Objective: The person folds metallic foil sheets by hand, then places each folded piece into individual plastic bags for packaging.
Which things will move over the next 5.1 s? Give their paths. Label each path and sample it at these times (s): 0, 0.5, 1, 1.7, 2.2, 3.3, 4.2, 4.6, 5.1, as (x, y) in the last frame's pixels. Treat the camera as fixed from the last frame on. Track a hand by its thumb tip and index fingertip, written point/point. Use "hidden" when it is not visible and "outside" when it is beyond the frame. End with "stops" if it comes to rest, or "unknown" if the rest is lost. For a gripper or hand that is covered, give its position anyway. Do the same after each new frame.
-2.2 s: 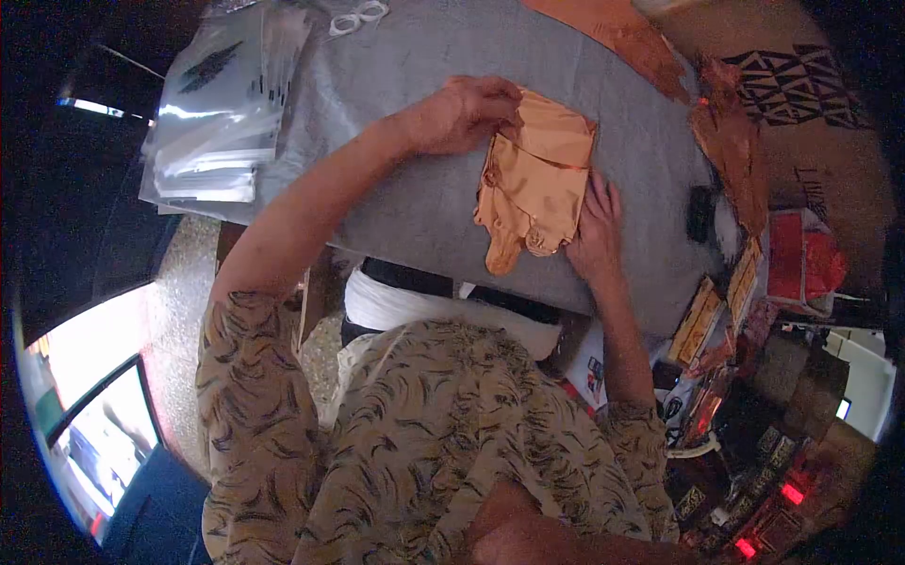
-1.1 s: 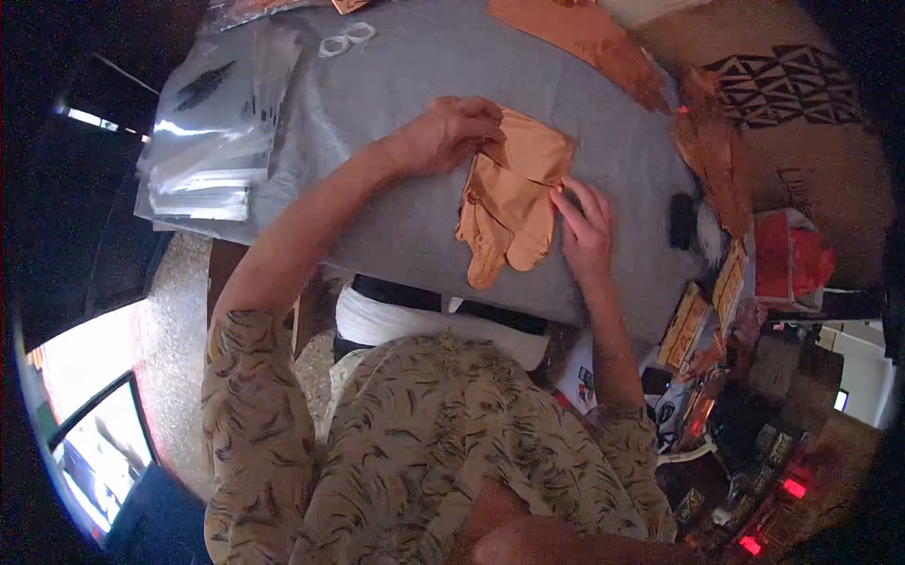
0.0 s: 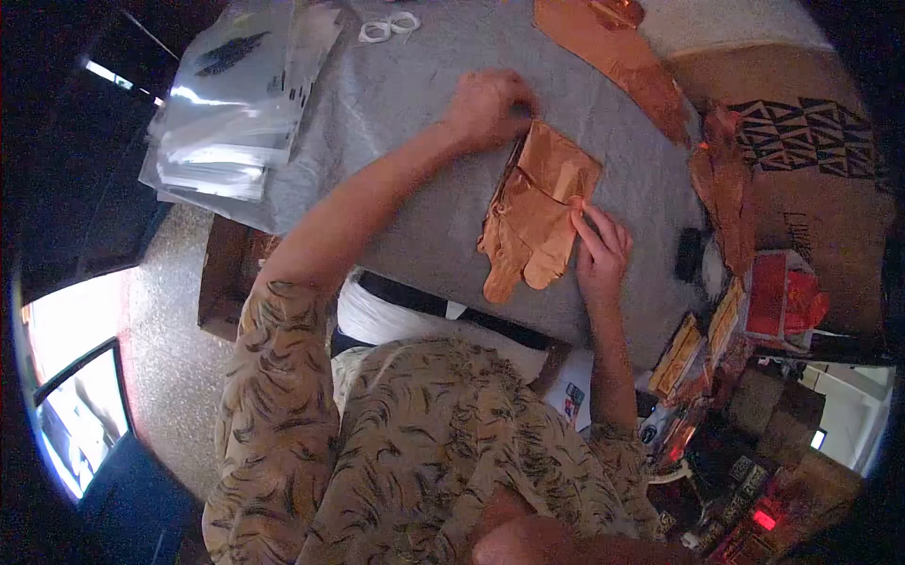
copper foil balloon: (542, 206) (539, 205) (541, 207) (546, 210) (551, 212) (554, 203) (556, 180) stops
left hand: (530, 122)/(530, 105) (523, 121)/(525, 111) (530, 112)/(548, 101) (481, 188)/(514, 177) (502, 216)/(538, 205) (500, 228)/(532, 210) (522, 196)/(520, 186) (521, 199)/(517, 189) (510, 209)/(498, 195)
right hand: (589, 234)/(579, 213) (587, 234)/(577, 210) (589, 236)/(579, 212) (587, 238)/(585, 217) (586, 243)/(586, 229) (574, 248)/(581, 234) (574, 230)/(587, 232) (531, 244)/(565, 207) (525, 242)/(569, 196)

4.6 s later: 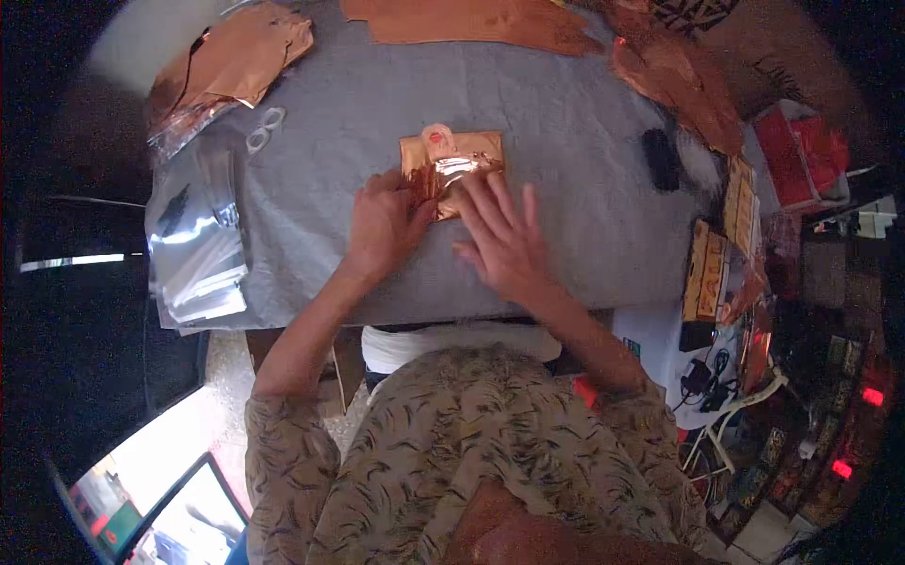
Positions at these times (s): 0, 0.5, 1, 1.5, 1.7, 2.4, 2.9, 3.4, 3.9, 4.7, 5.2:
left hand: (429, 206)/(424, 198) (418, 222)/(402, 215) (433, 223)/(444, 185) (452, 209)/(453, 160) (448, 198)/(441, 154) (461, 176)/(448, 157) (450, 170)/(433, 168) (444, 167)/(424, 164) (434, 202)/(439, 165) (452, 202)/(442, 153) (451, 204)/(440, 152)
right hand: (460, 240)/(468, 192) (459, 240)/(471, 177) (459, 237)/(472, 176) (473, 217)/(491, 162) (478, 215)/(494, 161) unknown

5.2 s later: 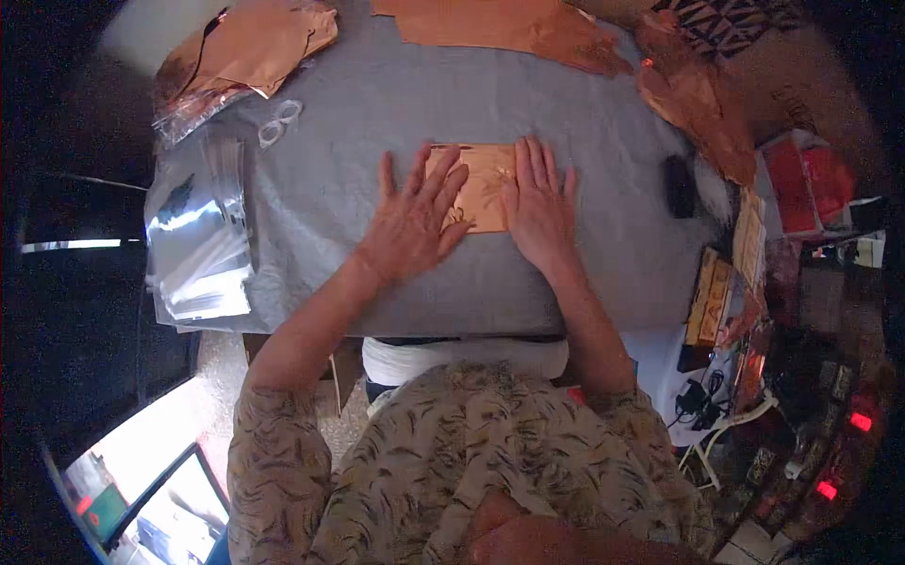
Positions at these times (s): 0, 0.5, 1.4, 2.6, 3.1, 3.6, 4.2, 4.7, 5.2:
copper foil balloon: (478, 188) (476, 192) (457, 272) (553, 277) (581, 324) (594, 343) (554, 354) (513, 306) (644, 314)
left hand: (465, 224)/(459, 170) (456, 228)/(452, 171) (351, 184)/(432, 163) (515, 283)/(529, 245) (496, 336)/(555, 320) (505, 392)/(561, 364) (511, 377)/(527, 363) (501, 290)/(502, 271) (636, 314)/(632, 314)
right hand: (509, 184)/(524, 143) (486, 243)/(471, 214) (498, 268)/(493, 263) (588, 272)/(566, 255) (614, 298)/(574, 277) (606, 278)/(571, 264) (589, 307)/(564, 283) (559, 301)/(549, 296) (667, 327)/(657, 316)

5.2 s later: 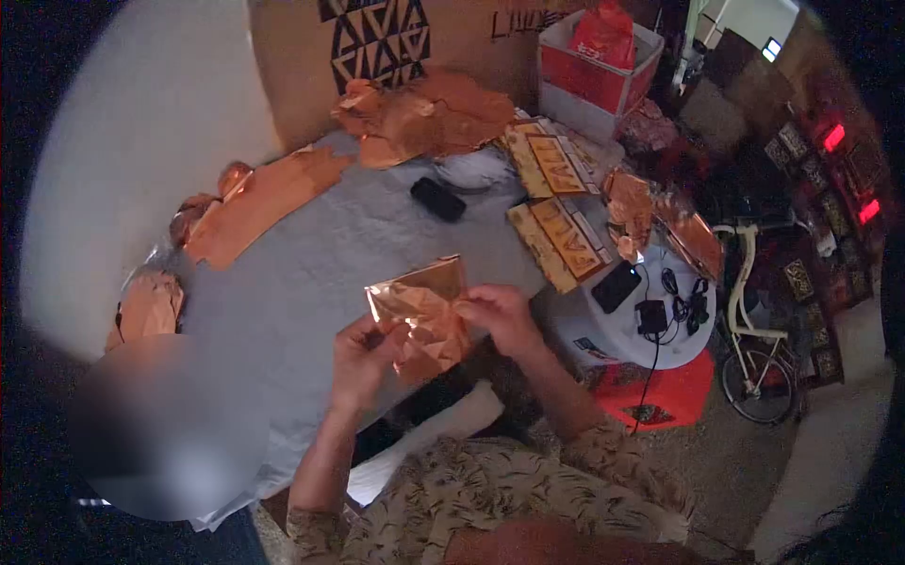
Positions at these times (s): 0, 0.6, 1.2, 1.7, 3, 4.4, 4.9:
copper foil balloon: (421, 318) (610, 297) (596, 289) (372, 326) (339, 314) (307, 342) (301, 344)
printed cardboard backing card: (546, 160) (549, 160) (530, 117) (315, 345) stops
white ribbon coil: (188, 357) (188, 357) (188, 357) (188, 357) (288, 356) hidden hidden
left hand: (397, 326)/(407, 327) (534, 202)/(534, 190) (461, 130)/(456, 124) (218, 348)/(215, 345) (292, 370)/(273, 357) (315, 359)/(295, 316) (304, 372)/(279, 322)
right hand: (460, 306)/(454, 306) (625, 291)/(615, 277) (582, 275)/(572, 255) (396, 322)/(381, 313) (358, 312)/(351, 311) (329, 337)/(308, 307) (323, 342)/(304, 306)

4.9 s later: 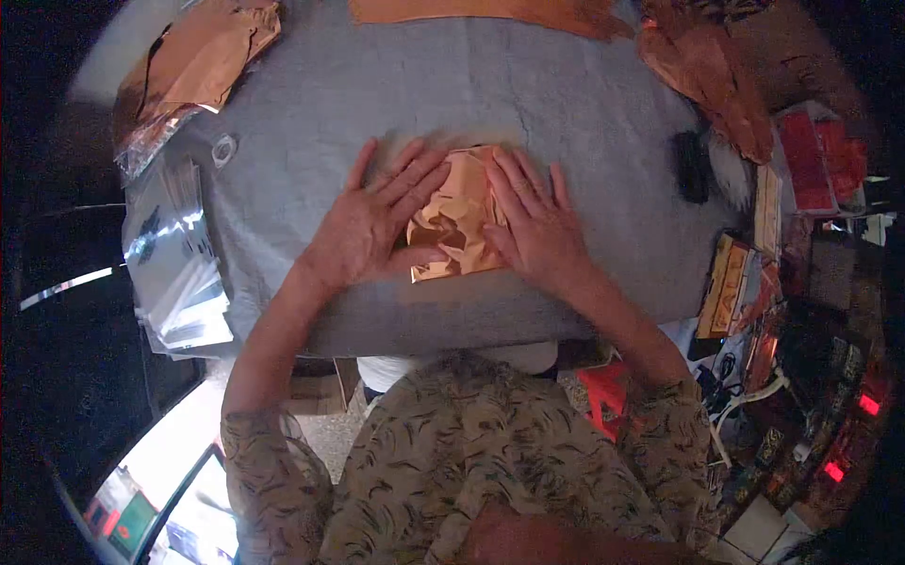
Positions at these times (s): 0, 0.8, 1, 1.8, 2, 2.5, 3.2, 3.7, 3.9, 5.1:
copper foil balloon: (457, 215) (479, 212) (477, 206) (464, 202) (456, 202) (459, 189) (456, 186) (449, 185) (446, 185) (432, 208)
thin clear plastic straw: hidden hidden hidden hidden hidden (524, 107) (506, 112) (495, 109) (492, 110) hidden
left hand: (439, 259)/(444, 165) (480, 275)/(491, 174) (491, 262)/(508, 176) (488, 248)/(497, 167) (488, 254)/(501, 170) (487, 246)/(502, 164) (490, 241)/(503, 162) unknown
right hand: (486, 228)/(493, 163) (480, 246)/(499, 174) (478, 244)/(503, 175) (715, 144)/(721, 137) (730, 144)/(738, 139) (550, 98)/(540, 91) (529, 94)/(518, 93) (520, 86)/(510, 85) (516, 88)/(506, 87) (511, 187)/(474, 149)

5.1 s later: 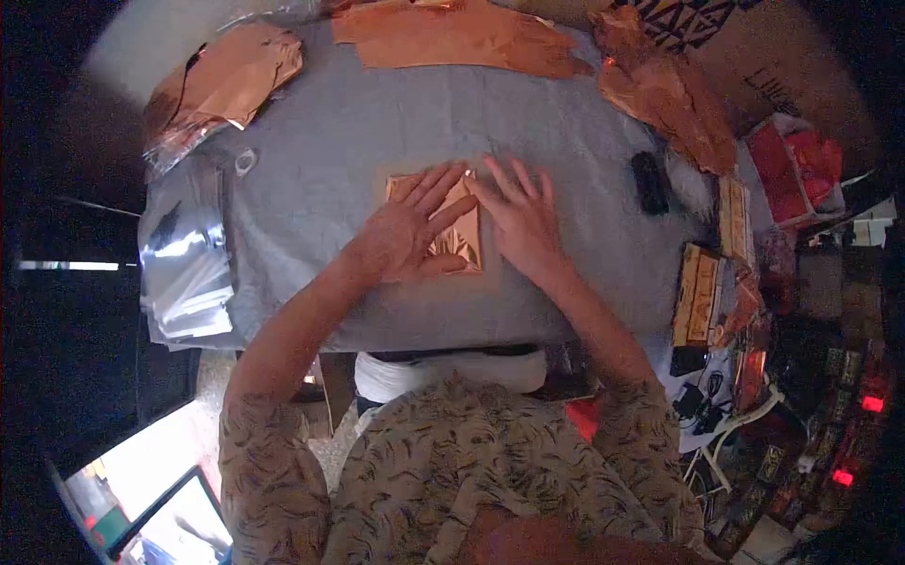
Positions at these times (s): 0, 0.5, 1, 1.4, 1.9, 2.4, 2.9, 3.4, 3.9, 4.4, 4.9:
copper foil balloon: (438, 223) (439, 229) (440, 228) (433, 230) (446, 227) (441, 234) (445, 225) (463, 227) (516, 253) (547, 350) (581, 352)
printed cardboard backing card: (436, 223) (436, 223) (436, 223) (436, 223) (436, 223) (436, 223) (454, 222) (467, 229) (513, 253) (536, 344) (566, 346)
left hand: (463, 261)/(475, 193) (462, 264)/(468, 187) (461, 272)/(462, 182) (422, 278)/(409, 178) (462, 284)/(465, 182) (458, 293)/(454, 187) unknown
right hand: (500, 210)/(472, 179) (476, 212)/(473, 174) (479, 269)/(477, 167) unknown

